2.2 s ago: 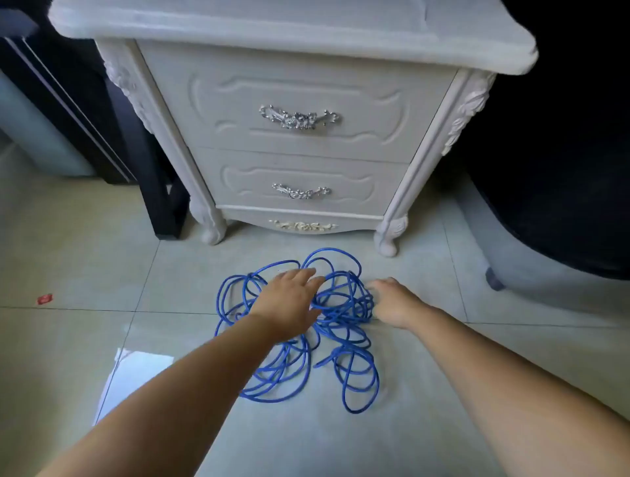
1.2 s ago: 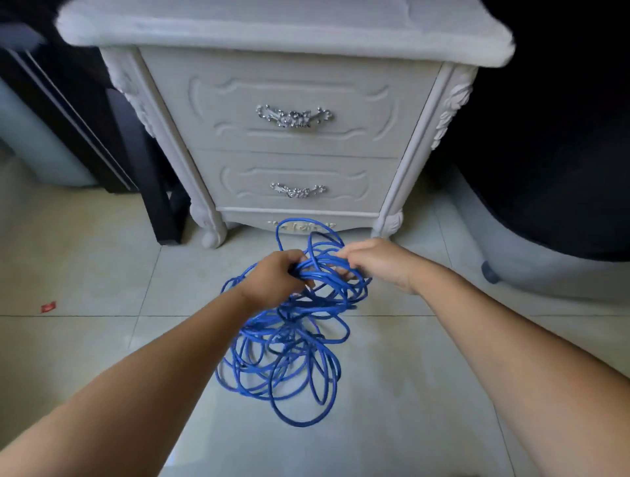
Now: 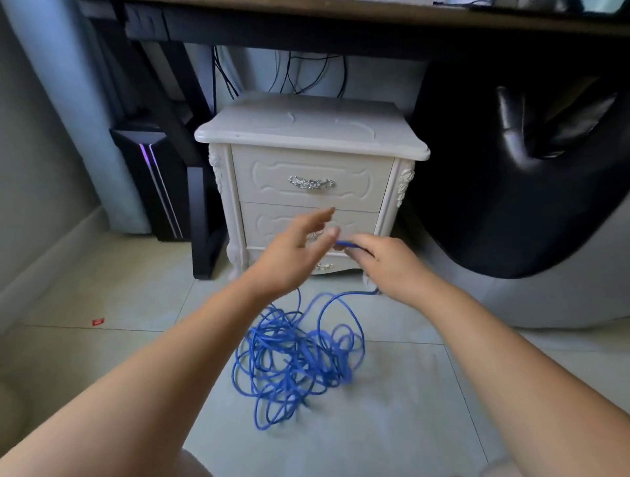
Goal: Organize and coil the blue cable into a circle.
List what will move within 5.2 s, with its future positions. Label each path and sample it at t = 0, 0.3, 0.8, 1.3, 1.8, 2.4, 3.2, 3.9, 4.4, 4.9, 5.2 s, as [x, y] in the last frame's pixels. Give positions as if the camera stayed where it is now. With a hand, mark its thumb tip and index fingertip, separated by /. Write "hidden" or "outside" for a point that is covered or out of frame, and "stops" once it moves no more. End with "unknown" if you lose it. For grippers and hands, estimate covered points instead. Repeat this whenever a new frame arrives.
blue cable: [295, 349] [305, 363] [303, 360] [305, 349] [307, 351] [305, 354] [312, 345] [306, 347] [310, 343] [315, 324] [318, 319]
left hand: [333, 232]/[336, 211] [339, 224]/[335, 244] [321, 219]/[333, 238] [289, 200]/[296, 216] [304, 222]/[309, 226] [339, 234]/[329, 251] [320, 209]/[334, 223] [307, 191]/[313, 212] [310, 209]/[330, 210] [297, 178]/[305, 196] [275, 188]/[291, 202]
right hand: [347, 247]/[333, 241] [347, 243]/[350, 239] [341, 238]/[336, 252] [357, 261]/[345, 249] [352, 230]/[341, 225] [333, 253]/[333, 187] [364, 218]/[356, 222] [348, 222]/[335, 237] [364, 192]/[366, 217] [345, 197]/[337, 220] [340, 211]/[329, 223]

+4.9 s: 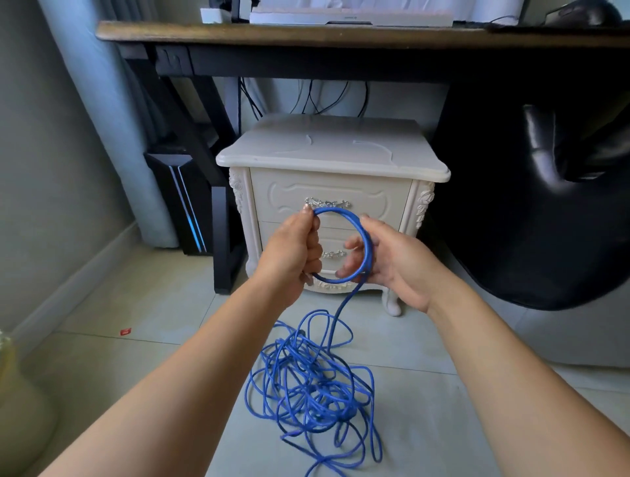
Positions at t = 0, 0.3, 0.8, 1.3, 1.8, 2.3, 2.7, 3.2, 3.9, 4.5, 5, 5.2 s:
blue cable: [313, 364] [317, 358] [311, 363] [306, 367] [317, 354] [313, 358] [317, 359] [321, 366] [315, 362] [318, 366] [333, 366] [334, 362]
left hand: [305, 208]/[312, 228] [284, 217]/[298, 233] [320, 226]/[337, 234] [338, 218]/[344, 245] [314, 201]/[318, 218] [309, 206]/[320, 223] [322, 218]/[332, 229] [359, 235]/[348, 252] [314, 211]/[321, 227] [314, 204]/[335, 230] [351, 228]/[344, 263] [355, 222]/[346, 251]
right hand: [353, 228]/[344, 251] [348, 241]/[336, 253] [374, 230]/[375, 247] [353, 225]/[356, 249] [380, 238]/[347, 244] [348, 250]/[351, 240] [370, 231]/[368, 213] [355, 244]/[353, 187] [356, 251]/[346, 256] [367, 226]/[347, 233] [353, 239]/[350, 252] [356, 231]/[348, 226]

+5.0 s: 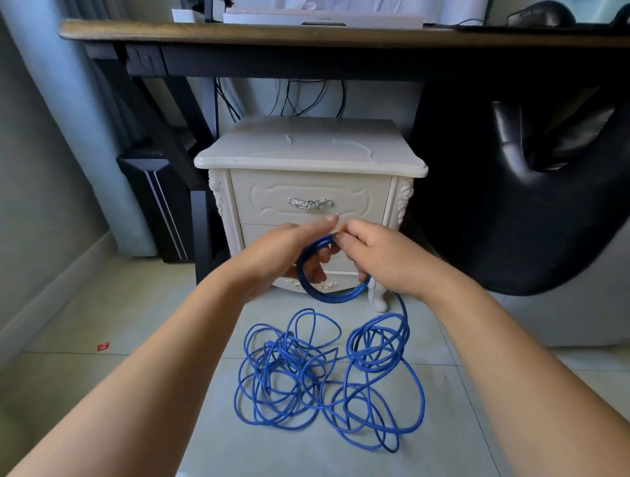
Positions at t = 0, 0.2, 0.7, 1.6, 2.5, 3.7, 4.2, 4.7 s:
blue cable: [323, 360] [324, 356] [311, 335] [310, 340] [303, 335] [310, 338] stops
left hand: [335, 221]/[329, 256] [338, 215]/[330, 244] [264, 188]/[271, 220] [284, 208]/[302, 225] [266, 200]/[279, 227] [290, 198]/[292, 234] [304, 221]/[319, 244] [306, 207]/[305, 237]
right hand: [337, 232]/[334, 245] [339, 224]/[331, 220] [363, 223]/[345, 226] [339, 232]/[327, 240] [329, 246]/[314, 245] [329, 246]/[320, 247] [336, 239]/[329, 251] [330, 243]/[326, 249]

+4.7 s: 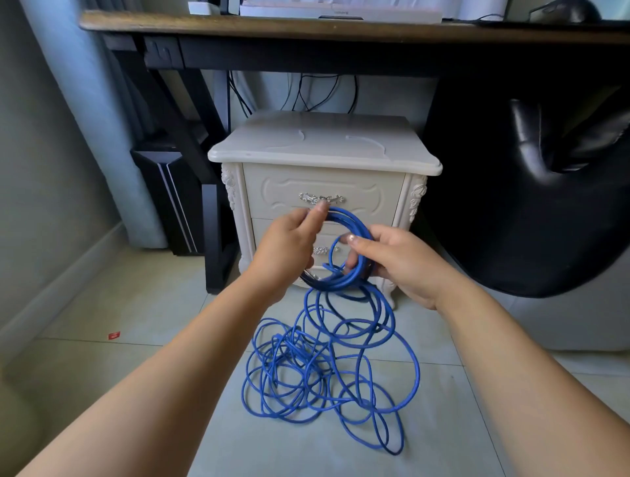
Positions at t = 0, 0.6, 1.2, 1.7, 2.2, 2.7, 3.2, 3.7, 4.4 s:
blue cable: [325, 334] [335, 326] [341, 324] [342, 321] [339, 321] [326, 319] [325, 321] [324, 318] [322, 315]
left hand: [323, 202]/[322, 232] [348, 247]/[349, 259] [360, 265]/[344, 277] [358, 281]/[338, 272] [351, 267]/[328, 267] [326, 257]/[333, 258] [323, 246]/[331, 243] [320, 246]/[328, 246] [334, 237]/[348, 222]
right hand: [346, 239]/[342, 245] [385, 214]/[378, 218] [415, 212]/[409, 211] [429, 207]/[425, 208] [415, 209]/[409, 211] [407, 215]/[400, 220] [405, 226]/[398, 235] [409, 227]/[398, 235] [425, 219]/[414, 227]

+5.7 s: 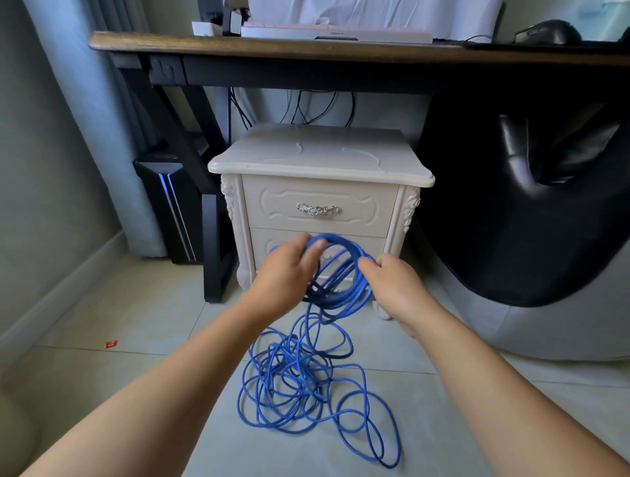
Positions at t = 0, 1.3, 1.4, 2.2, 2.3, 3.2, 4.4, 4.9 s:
blue cable: [311, 340] [309, 353] [309, 354] [303, 353] [303, 354] [301, 351] [314, 354] [322, 359]
left hand: [309, 224]/[305, 248] [329, 224]/[322, 261] [320, 219]/[317, 257] [307, 229]/[328, 239] [310, 226]/[329, 237] [283, 210]/[295, 240] [308, 205]/[305, 244] [384, 283]/[367, 290]
right hand: [366, 262]/[373, 279] [325, 247]/[340, 238] [326, 248]/[336, 243] [359, 241]/[352, 245] [355, 244]/[349, 249] [333, 256]/[328, 259] [347, 256]/[343, 262] [389, 237]/[382, 250]

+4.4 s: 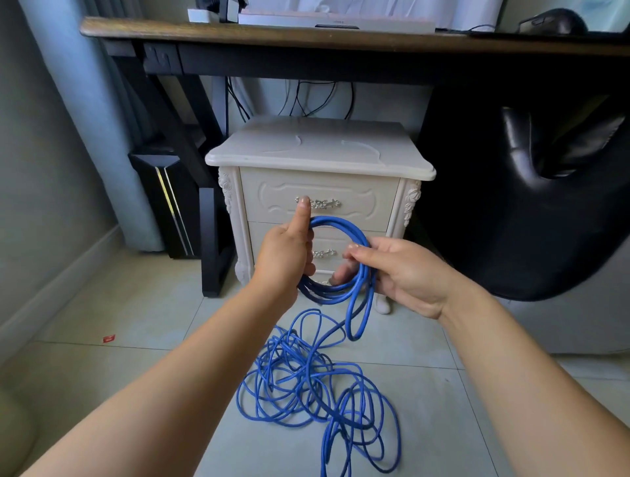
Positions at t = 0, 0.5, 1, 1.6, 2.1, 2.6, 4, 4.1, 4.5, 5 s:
blue cable: [315, 349] [323, 354] [322, 345] [317, 347] [309, 346] [298, 345] [315, 343] stops
left hand: [308, 197]/[306, 237] [386, 277]/[368, 284] [317, 240]/[329, 248] [337, 224]/[336, 242] [314, 208]/[317, 232] [293, 191]/[291, 222] [336, 212]/[325, 234] [328, 206]/[321, 229] [295, 196]/[301, 231] [328, 227]/[340, 249]
right hand: [349, 249]/[344, 256] [390, 231]/[384, 244] [394, 228]/[390, 232] [362, 240]/[355, 251] [339, 254]/[350, 228] [343, 230]/[341, 223] [343, 239]/[339, 239] [343, 243]/[341, 241] [332, 264]/[336, 253] [380, 226]/[368, 235]

